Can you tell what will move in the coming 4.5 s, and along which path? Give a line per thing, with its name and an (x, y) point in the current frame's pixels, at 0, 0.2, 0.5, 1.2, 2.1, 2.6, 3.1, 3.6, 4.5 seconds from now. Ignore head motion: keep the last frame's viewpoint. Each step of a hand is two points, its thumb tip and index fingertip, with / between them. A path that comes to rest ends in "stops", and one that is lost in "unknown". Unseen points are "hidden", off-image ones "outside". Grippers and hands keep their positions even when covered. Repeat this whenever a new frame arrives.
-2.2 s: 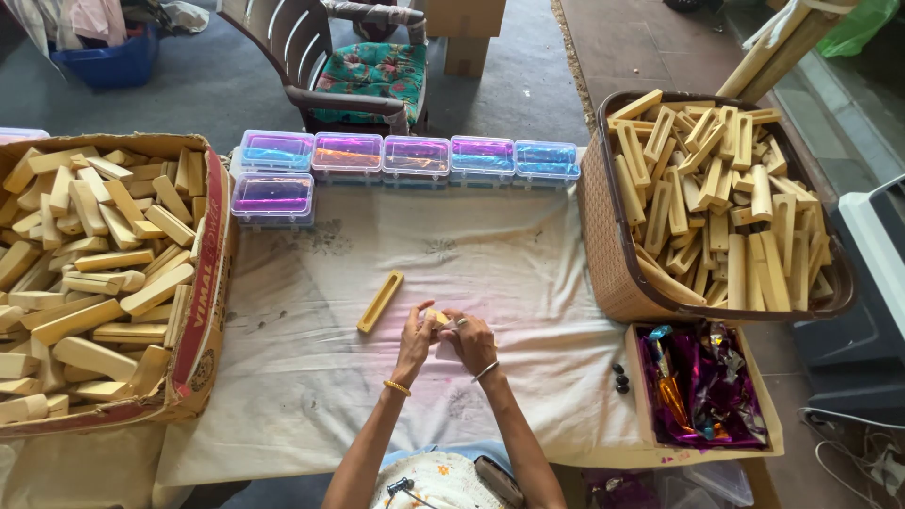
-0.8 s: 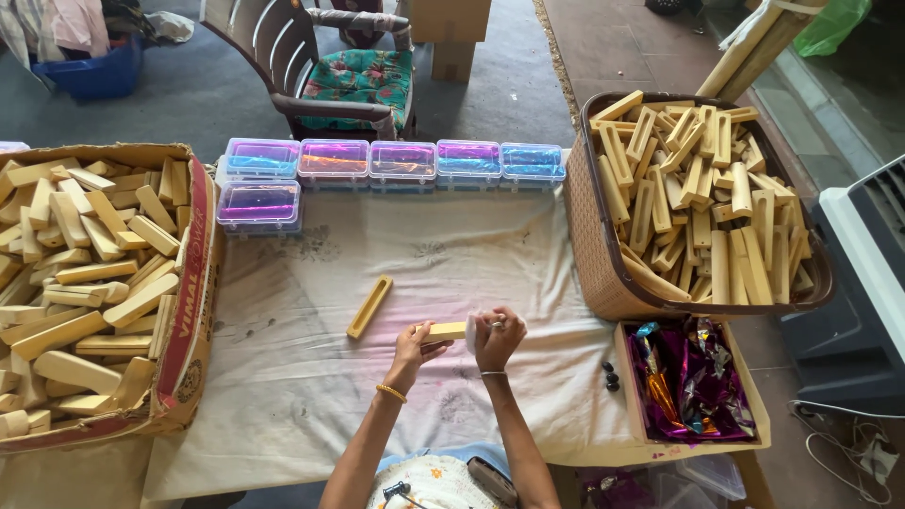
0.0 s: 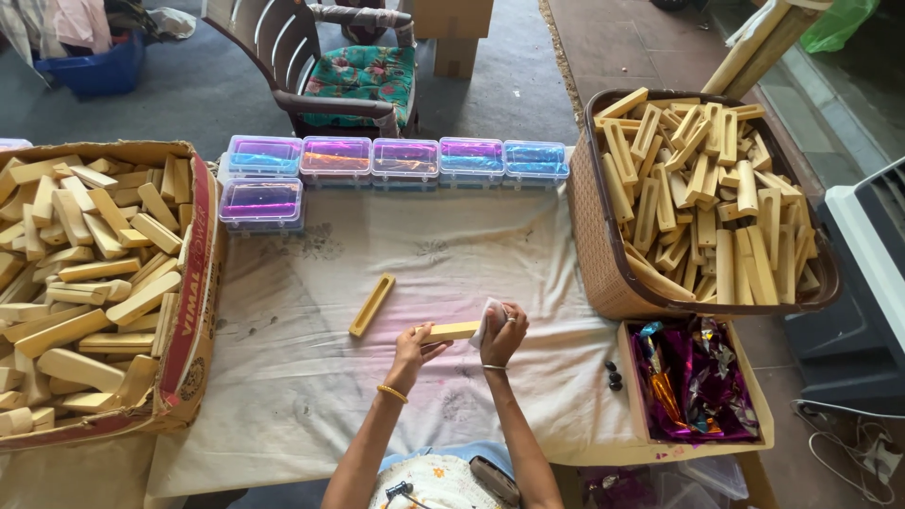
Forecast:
slotted wooden block: (451, 332) (448, 334) (449, 330) (444, 324) (433, 336) (433, 333) (439, 334) (440, 334) (433, 338)
small white cloth: (488, 320) (487, 321) (480, 323) (484, 323) (435, 329) (424, 320) (456, 328) stops
right hand: (491, 307)/(501, 302) (479, 309)/(509, 304) (478, 315)/(482, 313) (483, 311)/(488, 308) (437, 337)/(439, 313) (430, 331)/(423, 309) (448, 324)/(441, 323) (447, 328)/(443, 319) (441, 326)/(431, 328)

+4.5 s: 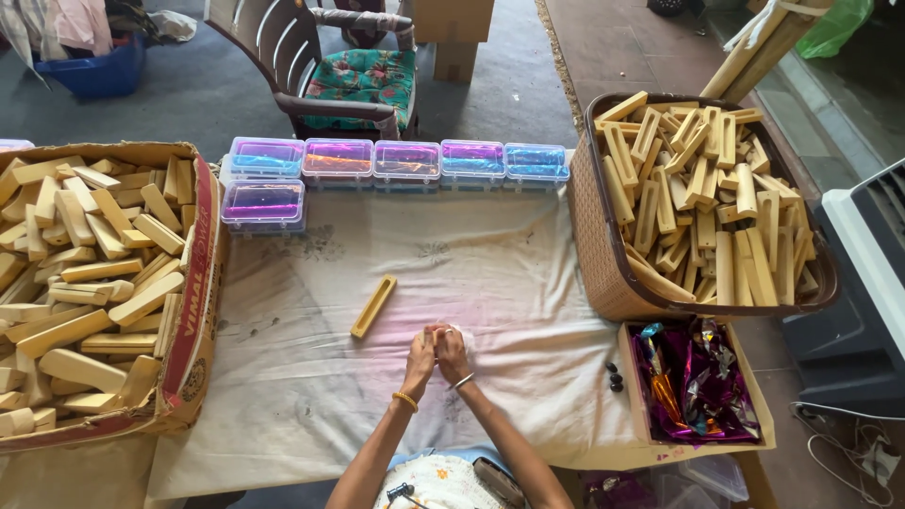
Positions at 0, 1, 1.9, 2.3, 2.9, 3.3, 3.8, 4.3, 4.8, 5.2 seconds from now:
slotted wooden block: (436, 339) (436, 341) (428, 345) (424, 344) (417, 336) (435, 355) (436, 365) (447, 355) stops
small white cloth: (460, 335) (455, 345) (477, 348) (449, 356) (443, 335) (446, 309) (460, 305) (463, 359) (479, 336) (462, 336)
left hand: (429, 325)/(437, 335) (431, 319)/(427, 323) (424, 323)/(413, 323) (429, 332)/(420, 314) (410, 329)/(426, 327) (422, 327)/(441, 334) (437, 330)/(446, 340) (439, 365)/(447, 347) (449, 373)/(446, 372) (450, 354)/(459, 365)
right hand: (444, 326)/(434, 329) (432, 356)/(440, 349) (431, 346)/(436, 340) (427, 378)/(432, 357) (436, 350)/(437, 328) (433, 332)/(431, 303) (441, 336)/(427, 321) (460, 325)/(456, 336) (471, 320)/(468, 328) (467, 326)/(466, 323)

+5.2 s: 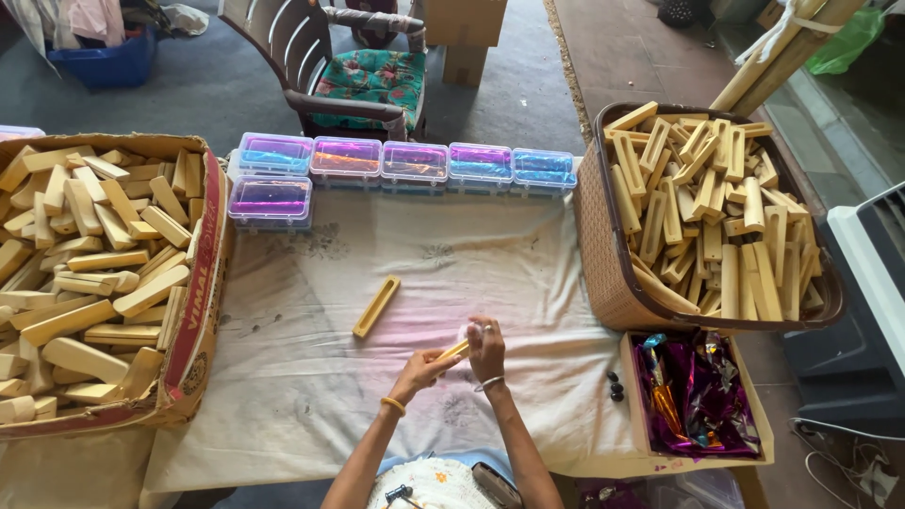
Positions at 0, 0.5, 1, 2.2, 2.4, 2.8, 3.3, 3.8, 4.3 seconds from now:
slotted wooden block: (451, 352) (457, 349) (441, 347) (436, 345) (435, 346) (432, 343) (436, 343) (438, 335) (439, 345)
small white cloth: (468, 335) (484, 328) (465, 334) (452, 336) (449, 346) (444, 343) (452, 345) (461, 345) (442, 340)
left hand: (455, 353)/(463, 364) (456, 364)/(446, 346) (445, 353)/(433, 338) (439, 353)/(434, 335) (433, 350)/(433, 334) (428, 350)/(432, 334) (430, 348)/(429, 334) (436, 346)/(427, 329) (433, 342)/(423, 311)
right hand: (473, 326)/(472, 323) (481, 323)/(485, 318) (449, 334)/(458, 333) (451, 332)/(456, 341) (451, 331)/(447, 342) (445, 335)/(448, 348) (447, 335)/(442, 339) (456, 339)/(456, 333) (444, 342)/(438, 323)

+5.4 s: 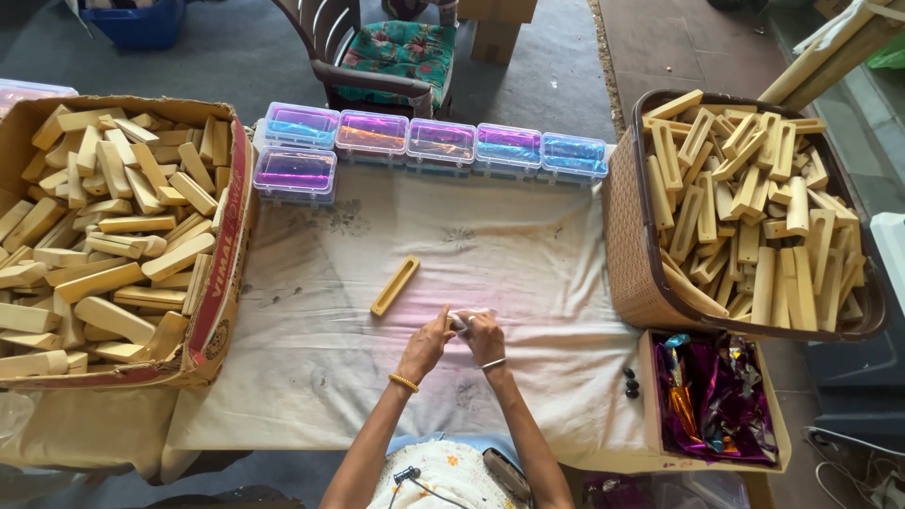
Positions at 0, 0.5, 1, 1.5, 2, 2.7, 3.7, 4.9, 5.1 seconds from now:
slotted wooden block: (454, 325) (464, 335) (467, 348) (484, 339) (479, 323) (488, 324) (475, 312) (473, 330) (475, 330)
small white cloth: (464, 320) (483, 322) (481, 329) (492, 341) (480, 325) (488, 343) (484, 330) stops
left hand: (453, 332)/(444, 301) (459, 339)/(454, 325) (467, 360)/(464, 350) (472, 356)/(478, 339) (467, 342)/(467, 317) (466, 348)/(472, 323) (472, 338)/(450, 304) (467, 327)/(469, 309) (473, 329)/(471, 312)
right hand: (466, 325)/(463, 312) (483, 326)/(479, 315) (482, 325)/(476, 309) (509, 310)/(486, 323) (476, 323)/(469, 326) (494, 326)/(488, 323) (478, 326)/(480, 315) stops

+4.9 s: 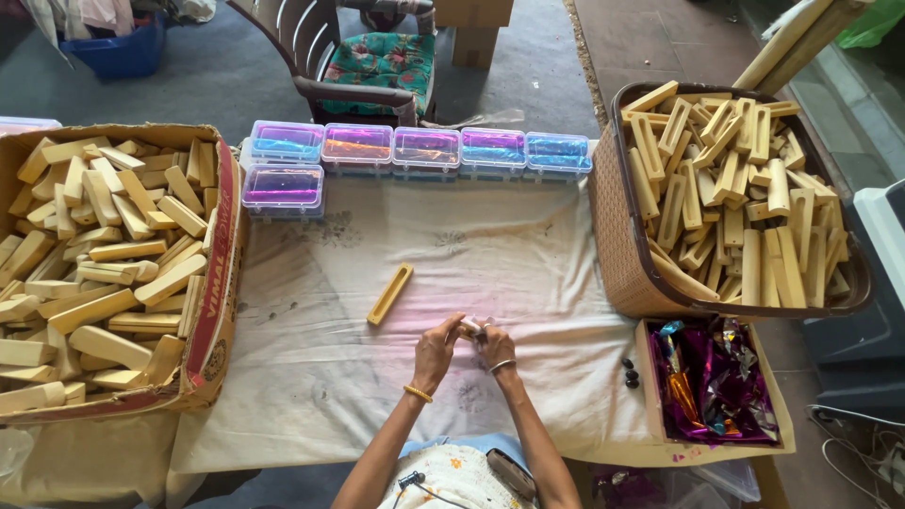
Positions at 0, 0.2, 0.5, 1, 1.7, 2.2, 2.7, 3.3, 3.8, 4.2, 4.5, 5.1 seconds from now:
left hand: (458, 327)/(459, 309) (464, 328)/(462, 312) (461, 325)/(453, 314) (453, 332)/(452, 319) (451, 331)/(447, 318) (441, 324)/(436, 313) (449, 326)/(444, 313) (443, 324)/(438, 315) (440, 324)/(434, 315) (449, 327)/(442, 316) stops
right hand: (475, 328)/(475, 320) (467, 328)/(468, 317) (475, 328)/(477, 322) (459, 333)/(461, 321) (463, 330)/(464, 317) (463, 332)/(473, 325) (473, 325)/(472, 336) (452, 340)/(455, 323) (469, 335)/(467, 328) (460, 335)/(460, 325) (471, 334)/(472, 328) (463, 337)/(463, 329)

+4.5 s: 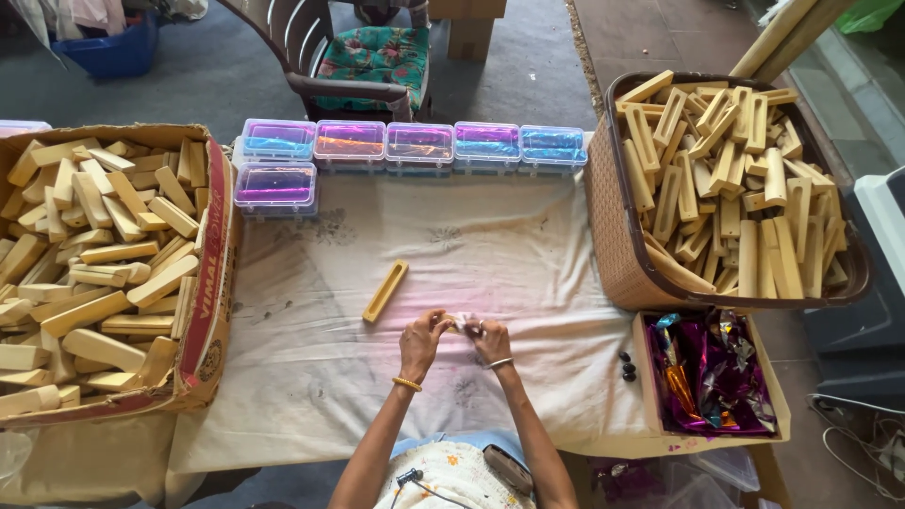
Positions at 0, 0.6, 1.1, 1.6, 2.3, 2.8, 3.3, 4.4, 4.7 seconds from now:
slotted wooden block: (452, 322) (454, 324) (454, 323) (455, 323) (449, 324) (446, 332) (437, 332) (461, 323) (445, 330)
small white cloth: (464, 321) (455, 319) (482, 320) (436, 306) (448, 313) (449, 330) (449, 339) (432, 318) (440, 325)
left hand: (452, 321)/(442, 310) (449, 321)/(443, 310) (437, 317)/(434, 306) (434, 314)/(434, 307) (435, 325)/(442, 297) (439, 315)/(433, 300) (421, 320)/(420, 309) (427, 314)/(430, 317) (436, 324)/(430, 317)
right hand: (467, 328)/(468, 321) (459, 331)/(459, 322) (490, 319)/(492, 310) (436, 330)/(438, 302) (454, 320)/(451, 299) (443, 342)/(462, 301) (462, 340)/(447, 313) (436, 334)/(430, 313) (447, 334)/(455, 314)

